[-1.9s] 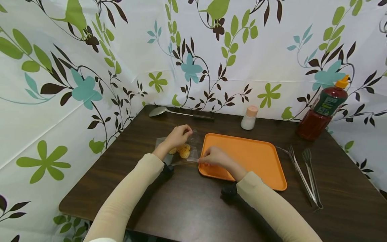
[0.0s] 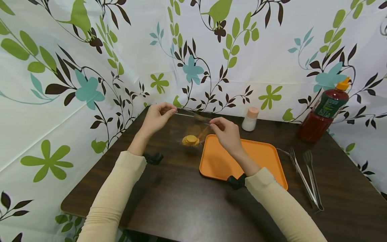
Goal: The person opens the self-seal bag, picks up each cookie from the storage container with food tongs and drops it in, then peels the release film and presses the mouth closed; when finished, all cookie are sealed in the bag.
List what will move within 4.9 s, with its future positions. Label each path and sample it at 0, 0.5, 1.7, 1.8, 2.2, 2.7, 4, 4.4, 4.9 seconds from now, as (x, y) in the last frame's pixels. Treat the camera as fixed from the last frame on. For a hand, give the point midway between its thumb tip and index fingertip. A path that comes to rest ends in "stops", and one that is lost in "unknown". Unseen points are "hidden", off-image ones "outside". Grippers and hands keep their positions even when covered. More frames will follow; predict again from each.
clear self-seal bag with cookies: (190, 131) (188, 139) (204, 139) (205, 140) (204, 144) (205, 145) (204, 146) (205, 146) (207, 138)
left hand: (174, 110) (173, 116) (184, 123) (184, 124) (185, 128) (187, 129) (191, 131) (189, 133) (188, 126)
right hand: (209, 124) (207, 127) (223, 127) (223, 128) (225, 130) (226, 133) (221, 137) (223, 137) (224, 135)

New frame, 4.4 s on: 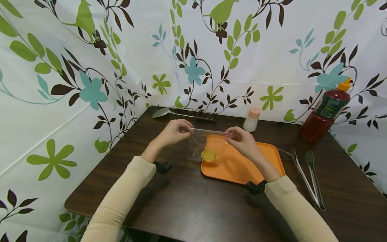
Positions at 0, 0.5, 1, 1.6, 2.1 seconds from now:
clear self-seal bag with cookies: (207, 146) (208, 138) (194, 143) (187, 149) (185, 150)
left hand: (190, 134) (189, 126) (174, 131) (171, 135) (174, 140)
right hand: (225, 137) (225, 135) (215, 141) (205, 141) (198, 145)

